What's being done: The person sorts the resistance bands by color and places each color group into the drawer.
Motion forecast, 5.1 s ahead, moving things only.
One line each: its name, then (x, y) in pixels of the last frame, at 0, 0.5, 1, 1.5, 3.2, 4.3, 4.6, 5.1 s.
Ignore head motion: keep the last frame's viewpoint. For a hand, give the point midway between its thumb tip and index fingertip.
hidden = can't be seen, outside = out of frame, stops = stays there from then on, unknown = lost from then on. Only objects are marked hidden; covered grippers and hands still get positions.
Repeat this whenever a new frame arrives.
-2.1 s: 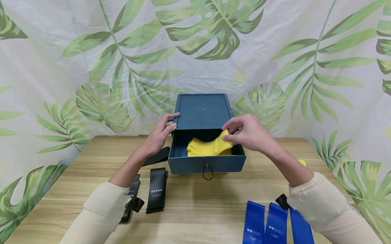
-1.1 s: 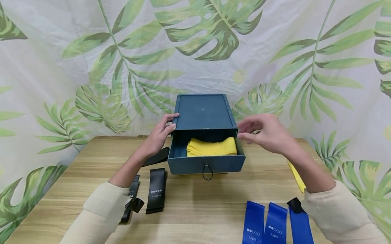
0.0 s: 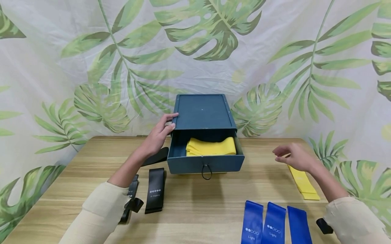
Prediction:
yellow resistance band: (303, 181) (303, 180) (303, 179) (303, 180) (278, 155) (261, 146) (257, 142) (256, 135)
right hand: (265, 156) (282, 164) (286, 161) (285, 161) (272, 140) (259, 134) (257, 129) (255, 122)

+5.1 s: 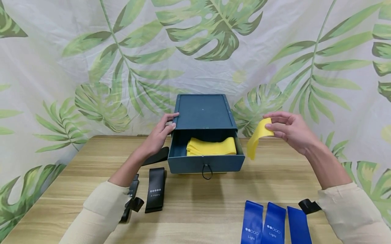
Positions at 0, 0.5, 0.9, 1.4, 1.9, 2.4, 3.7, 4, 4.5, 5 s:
yellow resistance band: (257, 136) (257, 126) (250, 118) (233, 115) (227, 118) (218, 120) (187, 132) (199, 143) (205, 146) (205, 147)
right hand: (256, 123) (259, 111) (254, 101) (234, 96) (226, 100) (217, 102) (187, 116) (202, 130) (212, 135) (211, 138)

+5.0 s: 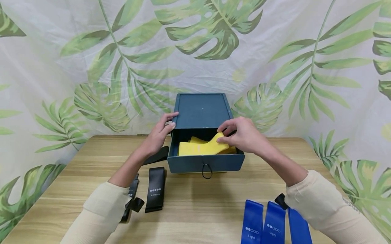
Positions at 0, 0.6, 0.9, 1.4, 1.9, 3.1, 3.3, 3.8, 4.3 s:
teal drawer with loop pull: (206, 160) (206, 160) (206, 160) (206, 160) (204, 146) (204, 137) stops
teal drawer with loop pull: hidden hidden hidden hidden hidden (203, 155) (203, 164) (204, 179) (204, 181)
right hand: (210, 137) (217, 133) (213, 154) (201, 180) (199, 161) (196, 170) (197, 181) (199, 201) (216, 207)

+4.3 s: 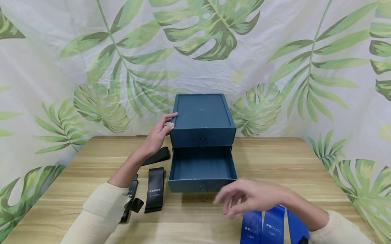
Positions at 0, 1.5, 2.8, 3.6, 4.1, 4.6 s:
blue resistance band: (251, 227) (248, 195) (203, 149) (203, 170) (207, 172) (208, 172)
right hand: (215, 206) (243, 175) (201, 133) (203, 157) (212, 159) (219, 155)

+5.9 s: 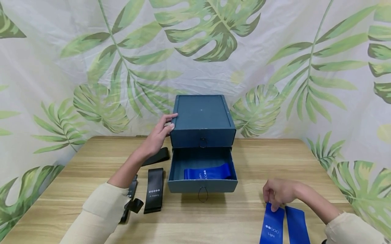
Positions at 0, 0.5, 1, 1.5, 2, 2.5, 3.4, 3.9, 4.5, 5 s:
blue resistance band: (272, 225) (269, 221) (255, 195) (248, 171) (235, 154) (214, 147) (201, 168) (205, 173) stops
right hand: (262, 205) (258, 200) (245, 178) (241, 158) (233, 139) (208, 128) (196, 153) (213, 161) (205, 166) (224, 164)

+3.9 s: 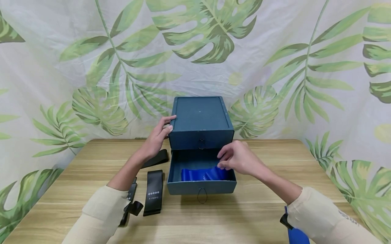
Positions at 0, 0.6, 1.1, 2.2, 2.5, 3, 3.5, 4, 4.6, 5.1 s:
blue resistance band: (298, 237) (298, 237) (298, 237) (296, 228) (292, 226) (273, 211) (252, 188) (250, 176) (245, 158) (219, 148)
right hand: (211, 162) (204, 168) (223, 165) (284, 211) (280, 206) (258, 188) (247, 170) (244, 161) (242, 143) (216, 134)

